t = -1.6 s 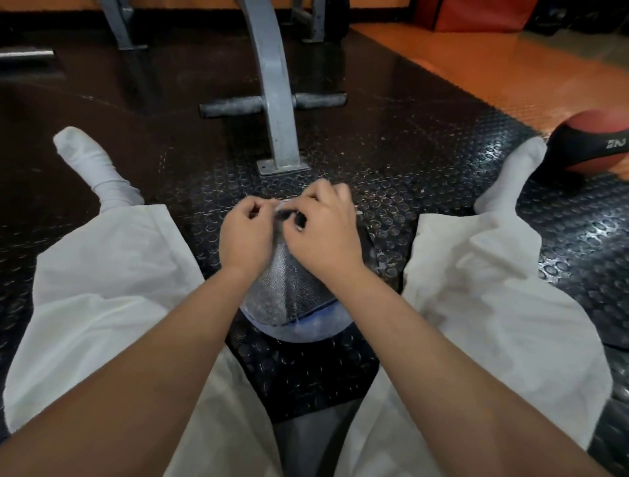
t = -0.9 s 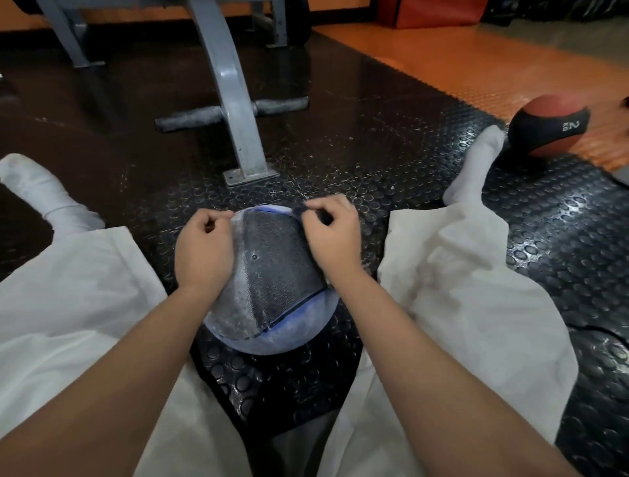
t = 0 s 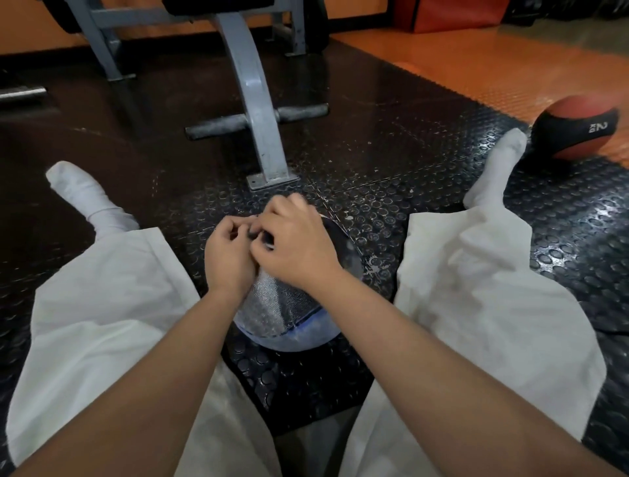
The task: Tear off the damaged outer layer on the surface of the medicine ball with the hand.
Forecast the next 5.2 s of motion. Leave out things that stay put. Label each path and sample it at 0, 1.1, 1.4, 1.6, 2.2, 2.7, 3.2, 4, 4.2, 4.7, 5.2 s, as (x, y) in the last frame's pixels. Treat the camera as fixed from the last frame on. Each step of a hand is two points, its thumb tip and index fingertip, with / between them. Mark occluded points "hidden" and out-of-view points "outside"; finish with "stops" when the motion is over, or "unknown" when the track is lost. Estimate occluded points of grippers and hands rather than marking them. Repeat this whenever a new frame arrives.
worn blue and gray medicine ball: (293, 280) (332, 264) (315, 270) (307, 269) (306, 277) (278, 286) (272, 289) (269, 289) (270, 290) (267, 287) (265, 287)
crumpled scraps of black rubber: (266, 239) (397, 223) (357, 215) (351, 211) (369, 249) (335, 238) (319, 256) (311, 249) (294, 222) (321, 261) (303, 282)
left hand: (248, 228)/(259, 227) (275, 247)/(297, 250) (255, 269)/(282, 270) (245, 262)/(272, 260) (246, 238)/(268, 245) (223, 230)/(238, 245) (270, 203)/(275, 217) (256, 209)/(272, 212) (253, 211)/(270, 211) (251, 208)/(272, 212) (248, 212)/(270, 214)
right hand: (259, 231)/(258, 233) (378, 215)/(379, 215) (347, 219)/(347, 211) (338, 209)/(339, 206) (364, 235)/(344, 240) (316, 238)/(316, 210) (292, 257)/(304, 248) (288, 239)/(294, 232) (272, 218)/(280, 213) (316, 261)/(301, 238) (277, 284)/(286, 275)

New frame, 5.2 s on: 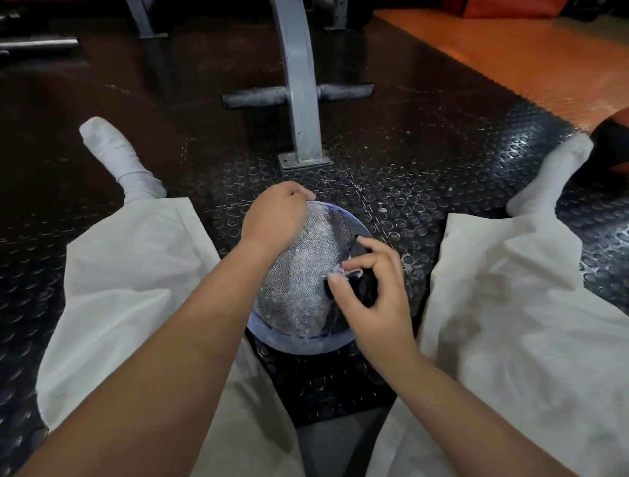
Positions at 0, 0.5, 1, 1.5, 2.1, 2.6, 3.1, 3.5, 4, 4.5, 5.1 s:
worn blue and gray medicine ball: (310, 277) (308, 280) (310, 280) (311, 281) (312, 281) (313, 282) (313, 281) (309, 280) (304, 270) (302, 253) (305, 261)
crumpled scraps of black rubber: (358, 279) (356, 247) (344, 220) (331, 204) (334, 202) (346, 218) (383, 258) (341, 213) (362, 247) (339, 191) (332, 181)
left hand: (294, 194)/(317, 199) (292, 195)/(311, 199) (300, 194)/(317, 197) (300, 200)/(316, 202) (302, 198)/(318, 204) (309, 196)/(319, 209) (309, 192)/(316, 207) (305, 193)/(307, 207) (306, 192)/(312, 198) (292, 176)/(296, 174) (297, 185)/(303, 177)
right hand: (329, 278)/(339, 269) (342, 242)/(340, 228) (345, 219)/(327, 214) (330, 206)/(314, 205) (330, 204)/(316, 203) (347, 215)/(335, 210) (378, 254)/(372, 240) (339, 208)/(334, 205) (353, 241)/(349, 233) (322, 187)/(314, 186) (320, 189)/(311, 187)

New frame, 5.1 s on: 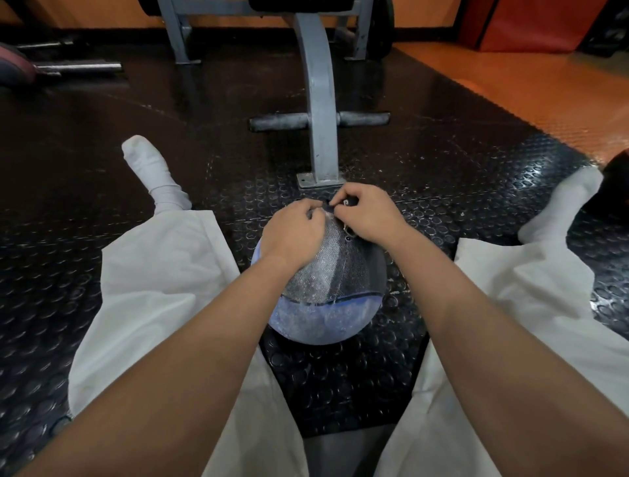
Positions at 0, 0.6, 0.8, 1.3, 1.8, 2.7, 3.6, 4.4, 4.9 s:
worn blue and gray medicine ball: (319, 275) (320, 276) (321, 275) (321, 277) (320, 273) (321, 274) (320, 267) (321, 265) (316, 257)
crumpled scraps of black rubber: (348, 203) (346, 198) (353, 207) (351, 201) (366, 241) (348, 209) (345, 236) (350, 256) (347, 219)
left hand: (316, 205)/(321, 198) (313, 206)/(324, 199) (313, 203)/(326, 202) (313, 206)/(329, 203) (315, 201)/(330, 201) (312, 198)/(325, 199) (314, 194)/(322, 202) (314, 193)/(324, 203) (302, 194)/(310, 186)
right hand: (336, 209)/(329, 208) (336, 201)/(328, 206) (339, 210)/(329, 214) (340, 202)/(330, 209) (335, 238)/(336, 241) (332, 207)/(329, 218) (330, 231)/(329, 235) (335, 250)/(333, 252) (331, 219)/(322, 216)

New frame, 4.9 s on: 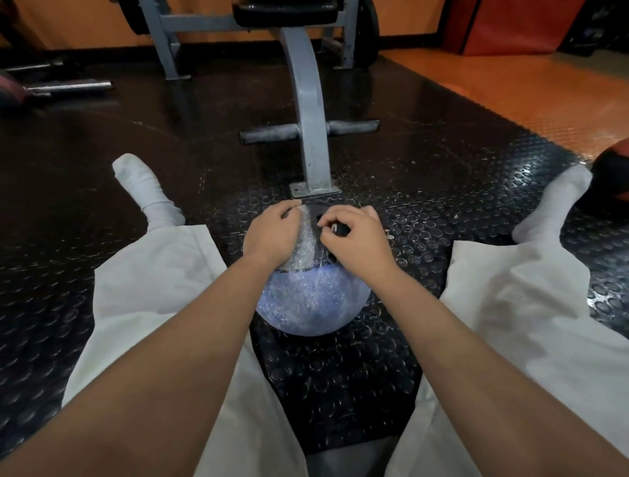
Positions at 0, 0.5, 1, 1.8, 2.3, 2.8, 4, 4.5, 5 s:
worn blue and gray medicine ball: (311, 269) (319, 271) (327, 272) (324, 271) (319, 272) (320, 271) (309, 271) stops
crumpled scraps of black rubber: (339, 229) (349, 224) (364, 224) (354, 270) (339, 267) (343, 269) (298, 283) (316, 280) (323, 277)
left hand: (294, 206)/(302, 198) (313, 202)/(321, 197) (329, 204)/(336, 199) (328, 202)/(341, 204) (323, 201)/(336, 202) (316, 203)/(327, 200) (297, 207)/(309, 203) (305, 204)/(318, 204) (301, 203)/(314, 201)
right hand: (323, 230)/(315, 228) (330, 221)/(324, 226) (346, 225)/(343, 227) (338, 273)/(336, 276) (322, 262)/(321, 264) (327, 262)/(327, 265) (290, 269)/(289, 276) (300, 267)/(299, 270) (304, 271)/(300, 274)

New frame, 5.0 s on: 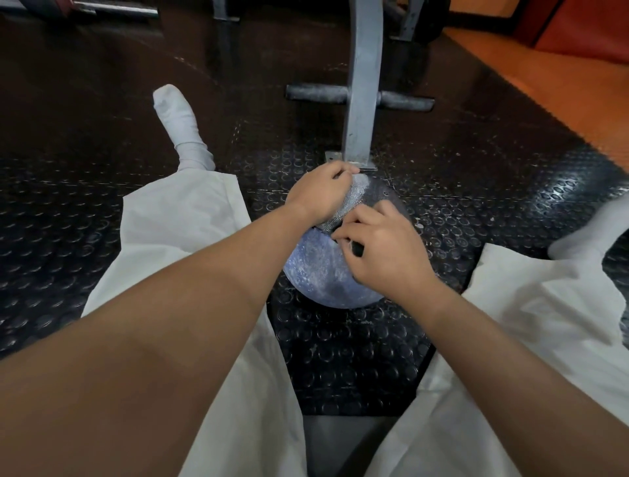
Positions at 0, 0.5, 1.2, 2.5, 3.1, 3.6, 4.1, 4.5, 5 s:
worn blue and gray medicine ball: (345, 242) (344, 242) (349, 243) (353, 243) (363, 244) (360, 246) (358, 253) (360, 259) (362, 259)
crumpled scraps of black rubber: (357, 248) (370, 244) (378, 203) (379, 225) (409, 208) (402, 219) (402, 241) (412, 225) (428, 214)
left hand: (346, 168)/(359, 169) (343, 171)/(356, 170) (343, 170)/(357, 169) (353, 172)/(367, 171) (369, 170)/(383, 171) (362, 172)/(378, 173) (370, 186)/(384, 184) (385, 188)/(386, 190) (388, 180)/(396, 186)
right hand: (340, 238)/(333, 240) (353, 233)/(346, 232) (366, 194)/(354, 194) (366, 215)/(354, 220) (389, 202)/(379, 203) (380, 212)/(368, 213) (382, 232)/(371, 230) (396, 217)/(385, 212) (407, 207)/(398, 205)

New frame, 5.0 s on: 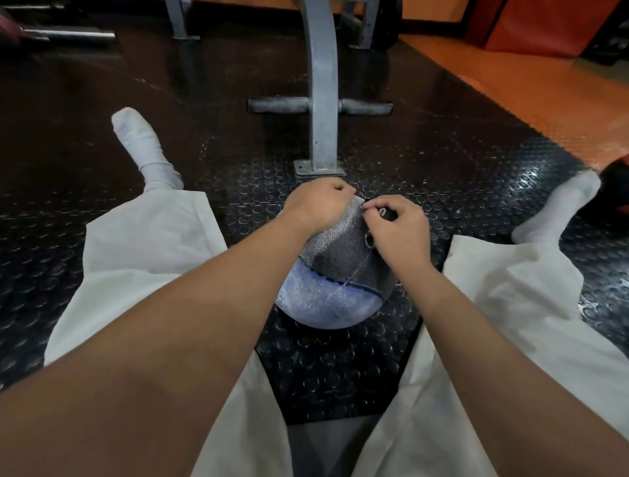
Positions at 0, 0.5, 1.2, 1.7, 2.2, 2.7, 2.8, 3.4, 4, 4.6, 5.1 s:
worn blue and gray medicine ball: (331, 263) (320, 262) (315, 263) (316, 263) (315, 257) (318, 254) (317, 254) (324, 253) (327, 251) (331, 250) (332, 249)
crumpled scraps of black rubber: (386, 213) (366, 206) (340, 227) (352, 210) (341, 210) (338, 203) (331, 223) (337, 244) (340, 267) (351, 250) (333, 261)
left hand: (348, 184)/(357, 189) (318, 183)/(332, 185) (310, 185)/(323, 189) (306, 184)/(316, 190) (297, 181)/(309, 183) (301, 184)/(312, 184) (298, 183)/(313, 184) (307, 181)/(313, 180) (306, 186)/(313, 184) (314, 180)/(315, 185) (317, 179)/(316, 184)
right hand: (367, 209)/(357, 207) (346, 200)/(336, 205) (325, 214)/(315, 215) (338, 204)/(326, 204) (328, 204)/(318, 203) (324, 199)/(313, 205) (316, 216)/(307, 221) (323, 230)/(315, 233) (324, 253)/(316, 260) (338, 235)/(328, 237) (320, 243)/(319, 246)

